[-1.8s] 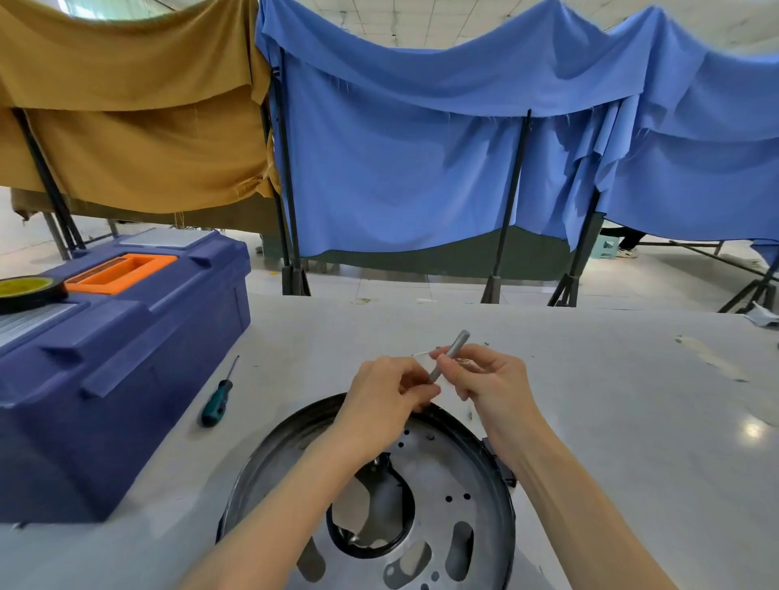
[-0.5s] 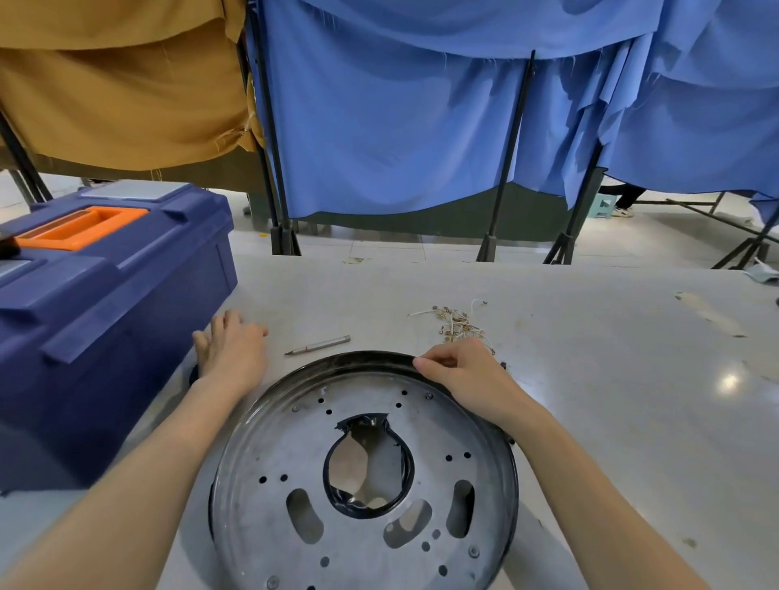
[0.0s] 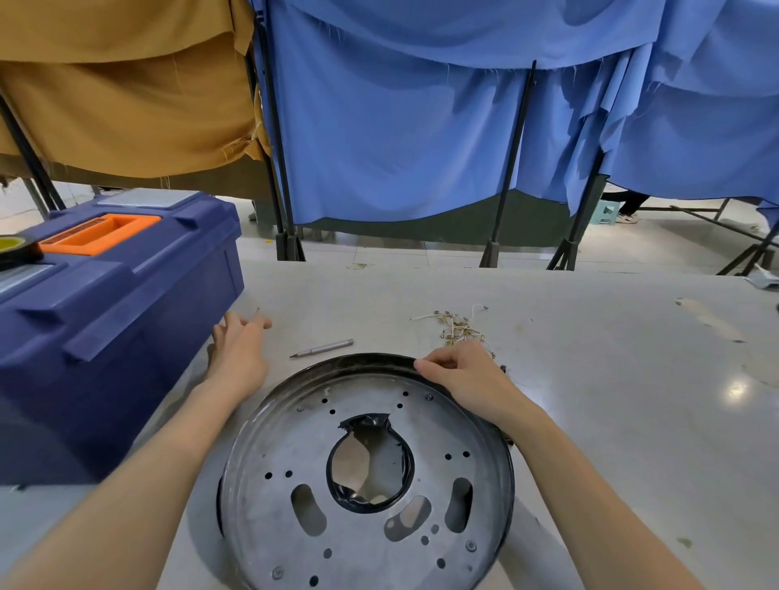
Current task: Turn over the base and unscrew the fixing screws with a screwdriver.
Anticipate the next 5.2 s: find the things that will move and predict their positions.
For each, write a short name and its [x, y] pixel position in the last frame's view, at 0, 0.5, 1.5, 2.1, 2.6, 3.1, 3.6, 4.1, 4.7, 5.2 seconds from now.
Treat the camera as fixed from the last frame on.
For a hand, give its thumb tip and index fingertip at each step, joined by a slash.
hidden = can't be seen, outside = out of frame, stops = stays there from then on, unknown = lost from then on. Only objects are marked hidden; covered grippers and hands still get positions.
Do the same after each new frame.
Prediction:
teal-handled screwdriver: [290, 334] [426, 340] [470, 312] [463, 317] [452, 317] [449, 316] [449, 317] [438, 317] [443, 314] [445, 314]
left hand: [240, 356]/[262, 320] [439, 325]/[413, 271] [414, 387]/[420, 386] [414, 387]/[418, 385] [443, 348]/[455, 333] [452, 352]/[445, 346] [443, 336]/[460, 339] [438, 332]/[454, 325] [437, 337]/[448, 334] [445, 337]/[450, 336]
right hand: [415, 358]/[426, 393] [431, 341]/[416, 308] [450, 325]/[456, 303] [442, 332]/[446, 309] [426, 332]/[436, 315] [424, 289]/[441, 266] [448, 297]/[438, 274] [448, 292]/[428, 267] [421, 303]/[424, 272] [420, 302]/[424, 273]

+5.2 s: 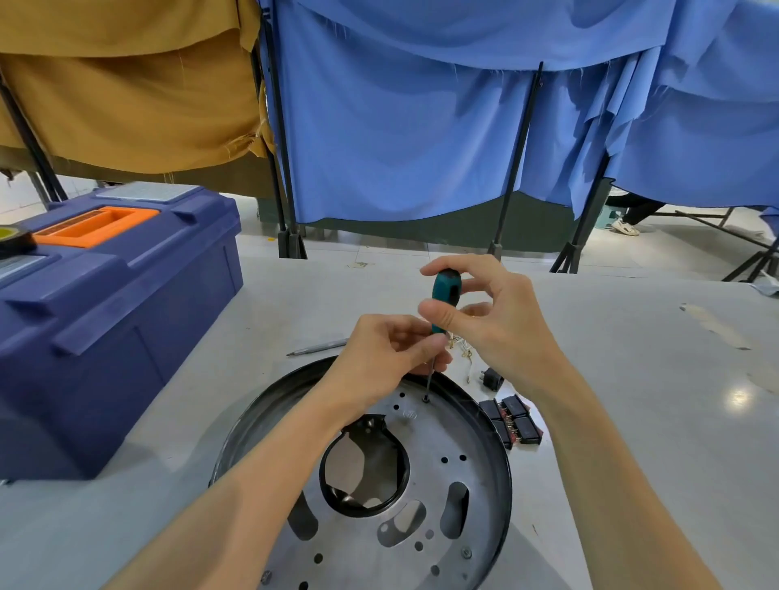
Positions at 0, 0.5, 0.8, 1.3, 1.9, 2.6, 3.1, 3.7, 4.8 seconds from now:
left hand: [444, 337]/[449, 337] [451, 358]/[438, 339] [436, 335]/[445, 331] [449, 343]/[446, 334] [439, 329]/[453, 331] [449, 345]/[432, 341] [441, 332]/[452, 330] [441, 337]/[445, 336] [450, 345]/[443, 333]
right hand: [419, 301]/[423, 272] [415, 302]/[413, 267] [426, 298]/[421, 271] [417, 299]/[419, 274] [445, 302]/[432, 257] [425, 297]/[419, 258] [434, 299]/[423, 253] [436, 292]/[423, 269] [434, 297]/[431, 254]

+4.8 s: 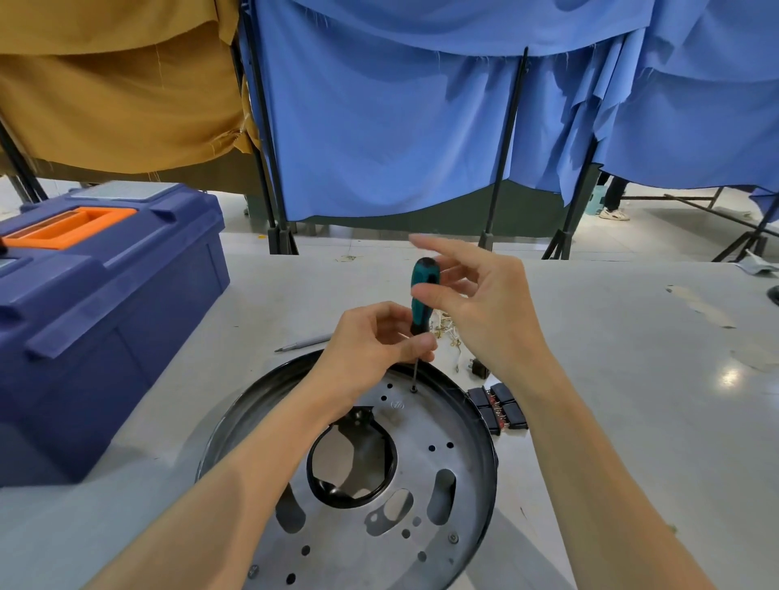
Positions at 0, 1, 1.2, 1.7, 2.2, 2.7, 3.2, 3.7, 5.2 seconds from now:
left hand: [433, 333]/[427, 322] [418, 327]/[435, 324] [437, 342]/[430, 325] [428, 327]/[430, 321] [421, 324]/[439, 321] [423, 331]/[428, 324] [424, 336]/[420, 325] [423, 325]/[433, 315] [427, 330]/[429, 315]
right hand: [415, 286]/[410, 243] [429, 290]/[403, 260] [393, 290]/[394, 265] [415, 286]/[406, 248] [432, 287]/[410, 252] [412, 285]/[398, 260] [403, 288]/[402, 260] [414, 287]/[407, 253] [418, 290]/[409, 252]

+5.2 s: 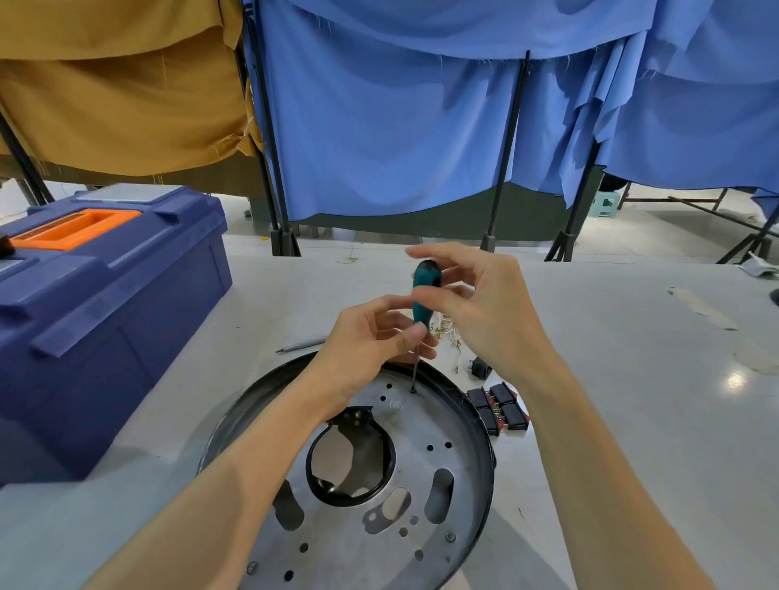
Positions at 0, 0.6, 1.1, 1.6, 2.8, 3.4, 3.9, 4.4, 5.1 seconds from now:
teal-handled screwdriver: [422, 309] [420, 311] [422, 310] [424, 308] [420, 309] [423, 309] [424, 309] [419, 309] [439, 295]
left hand: [425, 330]/[427, 315] [428, 335]/[421, 327] [421, 323]/[433, 316] [421, 326]/[431, 327] [425, 329]/[435, 325] [423, 324]/[431, 322] [427, 336]/[432, 327] [430, 327]/[436, 324] [437, 334]/[437, 302]
right hand: [416, 290]/[408, 253] [402, 293]/[401, 264] [415, 287]/[409, 251] [430, 290]/[412, 257] [418, 286]/[403, 260] [424, 292]/[411, 250] [430, 288]/[411, 257] [402, 294]/[401, 266] [440, 274]/[434, 241]

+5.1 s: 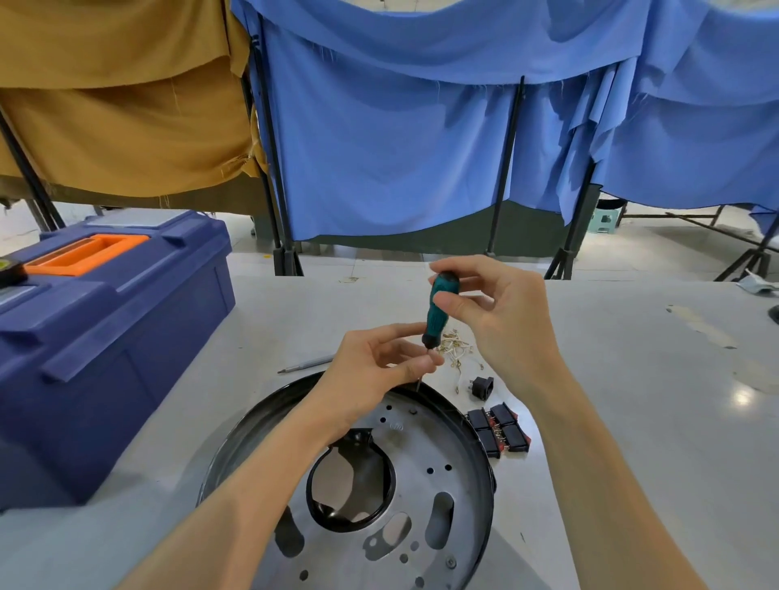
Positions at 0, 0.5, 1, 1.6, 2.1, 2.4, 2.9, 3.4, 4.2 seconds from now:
slim silver precision screwdriver: [309, 364] [317, 360] [323, 358] [381, 316] [429, 356] [432, 371] [427, 373] [427, 374] [421, 376]
teal-handled screwdriver: [437, 320] [464, 298] [429, 357] [436, 386] [436, 386] hidden hidden hidden hidden
left hand: [436, 357]/[436, 324] [356, 312]/[363, 306] [313, 368]/[312, 355] [367, 333]/[367, 325] [398, 405]/[395, 393] stops
right hand: [438, 297]/[432, 266] [481, 277]/[497, 267] [439, 344]/[458, 341] [432, 335]/[434, 355] [428, 350]/[425, 350] [433, 361]/[430, 360] [426, 368]/[424, 370] [427, 369]/[423, 370] [425, 371]/[419, 378]

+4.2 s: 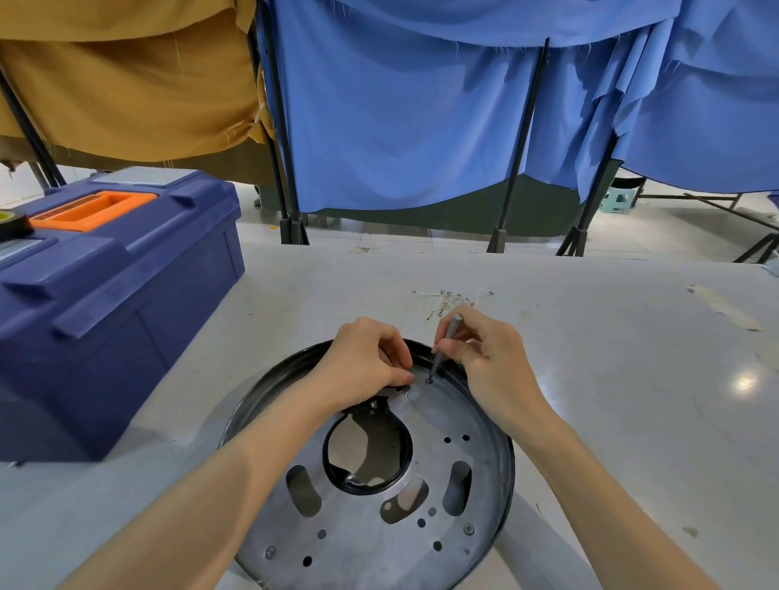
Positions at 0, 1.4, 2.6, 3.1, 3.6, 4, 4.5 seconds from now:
slim silver precision screwdriver: [444, 346] [432, 349] [433, 350] [434, 351] [432, 363] [433, 359] [433, 356]
left hand: [414, 380]/[410, 368] [432, 314]/[445, 306] [417, 330]/[429, 318] [429, 316]/[441, 298] [451, 316]/[427, 313] [444, 319]/[432, 312] [458, 320]/[429, 314]
right hand: [444, 342]/[440, 348] [435, 344]/[423, 345] [426, 347]/[417, 347] [428, 346]/[418, 346] [424, 347]/[426, 342] [431, 343]/[425, 340] [417, 359]/[429, 351]

